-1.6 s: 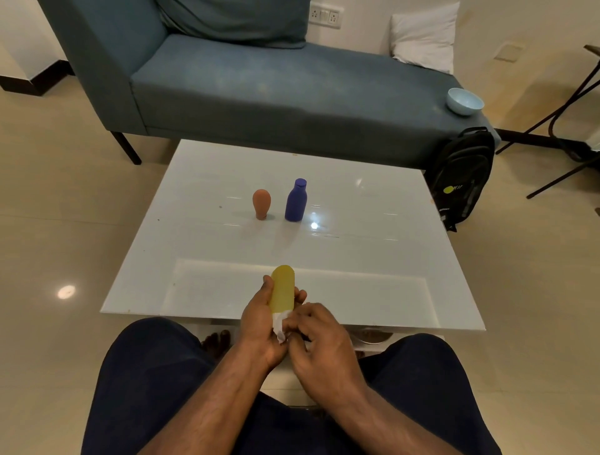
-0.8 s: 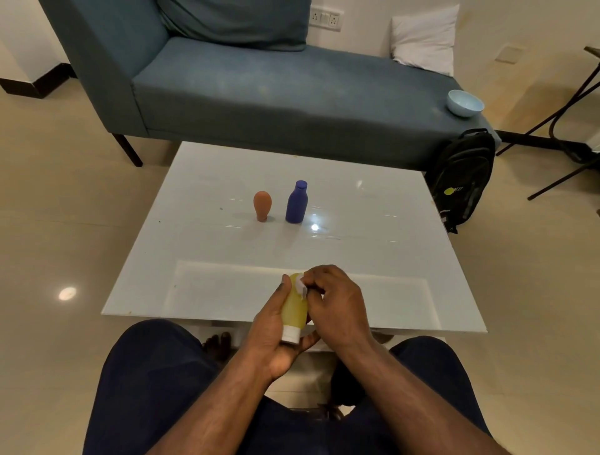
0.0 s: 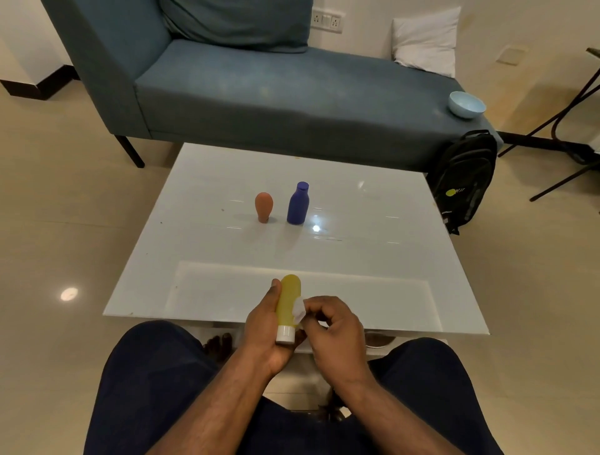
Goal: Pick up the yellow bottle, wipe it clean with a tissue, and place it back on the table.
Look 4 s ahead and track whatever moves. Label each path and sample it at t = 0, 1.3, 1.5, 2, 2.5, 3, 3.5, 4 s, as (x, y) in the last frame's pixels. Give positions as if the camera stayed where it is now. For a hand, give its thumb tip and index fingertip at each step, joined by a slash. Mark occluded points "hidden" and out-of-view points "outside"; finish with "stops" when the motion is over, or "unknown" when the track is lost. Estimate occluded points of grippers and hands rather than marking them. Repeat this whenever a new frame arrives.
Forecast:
yellow bottle with white cap: (288, 306) (289, 304) (289, 302) (282, 303) (280, 302) (277, 308) (278, 307) (289, 291)
white tissue: (298, 311) (290, 313) (294, 320) (296, 326) (305, 308) (296, 312) (288, 316) (287, 320)
left hand: (282, 282)/(301, 288) (281, 280)/(306, 282) (280, 279)/(303, 280) (271, 282)/(293, 280) (276, 288)/(277, 283) (274, 292)/(275, 289) (275, 292)/(278, 288) (281, 277)/(284, 267)
right hand: (307, 316)/(297, 309) (304, 320)/(288, 311) (308, 318)/(294, 307) (302, 330)/(292, 320) (311, 308)/(304, 300) (306, 315)/(298, 304) (298, 320)/(290, 312) (296, 320)/(286, 314)

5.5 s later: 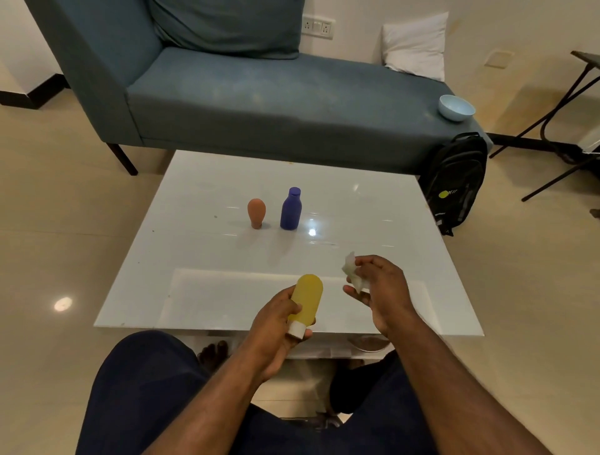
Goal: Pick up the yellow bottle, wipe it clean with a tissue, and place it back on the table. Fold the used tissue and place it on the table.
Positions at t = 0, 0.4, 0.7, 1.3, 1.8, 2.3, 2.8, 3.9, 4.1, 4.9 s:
yellow bottle with white cap: (306, 302) (313, 279) (304, 263) (308, 254) (332, 223) (322, 215) stops
white tissue: (353, 272) (347, 279) (342, 252) (337, 265) hidden hidden hidden (332, 251) (314, 264) (299, 267)
left hand: (301, 307)/(305, 289) (302, 287)/(302, 272) (295, 272)/(295, 260) (306, 262)/(301, 249) (305, 268)/(300, 249) (298, 271)/(295, 255) (299, 270)/(296, 255) (307, 255)/(306, 258) (305, 261)/(304, 266) (295, 268)/(292, 263)
right hand: (358, 272)/(351, 264) (344, 265)/(336, 268) (344, 249)/(340, 242) (329, 236)/(325, 257) (337, 221)/(340, 216) (331, 211)/(325, 206) (330, 211)/(325, 204) (315, 250)/(323, 241) (297, 271)/(303, 254) (309, 258)/(307, 259)

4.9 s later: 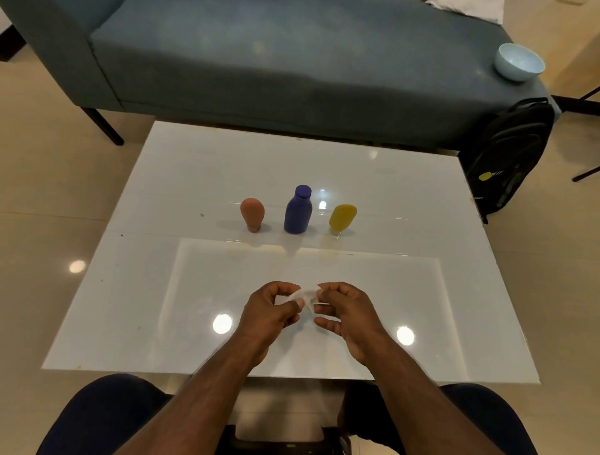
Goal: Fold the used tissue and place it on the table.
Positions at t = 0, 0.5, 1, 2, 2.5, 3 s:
white tissue: (306, 298) (294, 294) (273, 290) (262, 355) (243, 309) (238, 295)
left hand: (301, 301)/(297, 291) (289, 305)/(286, 282) (280, 292)/(278, 289) (246, 357)/(245, 325) (233, 316)/(223, 302) (232, 304)/(220, 278)
right hand: (320, 289)/(317, 288) (306, 295)/(308, 276) (288, 289)/(288, 277) (267, 362)/(275, 332) (242, 356)/(245, 315) (234, 342)/(245, 308)

